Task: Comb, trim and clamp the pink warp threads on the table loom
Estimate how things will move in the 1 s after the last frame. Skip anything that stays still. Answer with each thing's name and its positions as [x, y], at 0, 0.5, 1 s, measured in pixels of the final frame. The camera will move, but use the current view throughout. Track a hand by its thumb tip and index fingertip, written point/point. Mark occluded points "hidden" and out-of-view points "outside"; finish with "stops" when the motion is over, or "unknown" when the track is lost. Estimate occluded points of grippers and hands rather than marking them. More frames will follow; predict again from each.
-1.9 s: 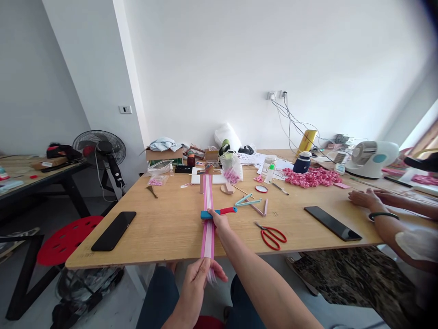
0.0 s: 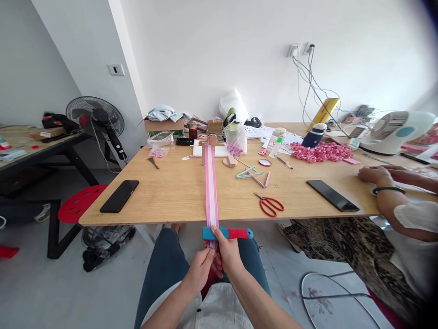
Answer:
blue and red brush: [227, 234] [232, 240] [231, 245]
left hand: [217, 247]/[220, 265] [186, 249]/[192, 265] [200, 227]/[216, 233]
right hand: [213, 225]/[214, 235] [218, 232]/[218, 239] [217, 237]/[216, 244]

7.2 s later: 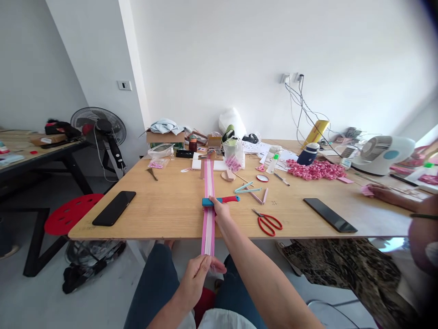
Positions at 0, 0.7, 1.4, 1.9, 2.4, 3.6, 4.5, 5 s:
blue and red brush: [220, 200] [228, 233] [234, 254] [238, 260] [239, 271] [240, 309] outside [242, 217]
pink and white warp threads: [209, 213] [211, 208] [214, 210] [215, 207] [215, 205] [212, 207] [210, 202] hidden
left hand: [212, 253]/[224, 268] [215, 263]/[224, 279] [214, 271]/[219, 298] [190, 258]/[192, 277] [206, 259]/[211, 246] [213, 260]/[226, 264] [202, 263]/[216, 263] unknown
right hand: [209, 197]/[214, 199] [213, 225]/[217, 232] [219, 245]/[223, 258] [222, 251]/[225, 261] [223, 260]/[222, 268] [222, 310]/[220, 280] [295, 315]/[301, 290] [241, 209]/[232, 202]

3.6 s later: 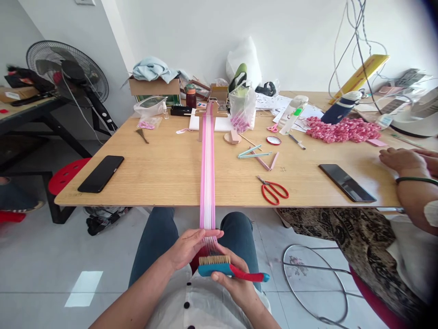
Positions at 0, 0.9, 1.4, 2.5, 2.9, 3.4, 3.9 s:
blue and red brush: [231, 271] [313, 303] [243, 186] [236, 175] stops
red-handled scissors: [272, 189] [272, 189] [272, 189] [272, 189] [269, 190] [272, 199] [251, 265]
left hand: [206, 229]/[220, 233] [192, 235]/[208, 235] unknown
right hand: [213, 273]/[213, 246] [285, 276]/[298, 257] [242, 177]/[233, 168] unknown

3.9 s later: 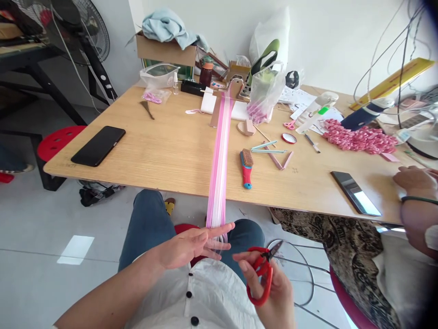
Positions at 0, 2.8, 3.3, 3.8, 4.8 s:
red-handled scissors: [261, 267] hidden [232, 256] [229, 256] [226, 252]
left hand: [209, 231]/[232, 228] [215, 262]/[225, 226] stops

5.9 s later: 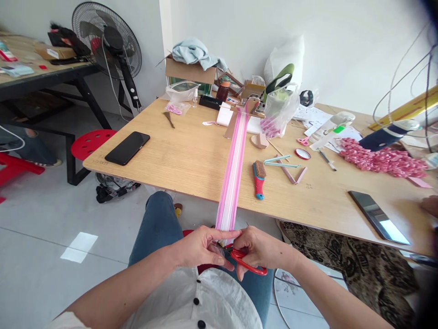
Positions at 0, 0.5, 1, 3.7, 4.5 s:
red-handled scissors: [240, 258] [247, 264] [295, 202] [298, 194] [298, 194]
right hand: [236, 268]/[252, 263] [238, 296]/[247, 266] [287, 201]/[296, 207] [238, 253]/[234, 257] [330, 298]/[320, 292]

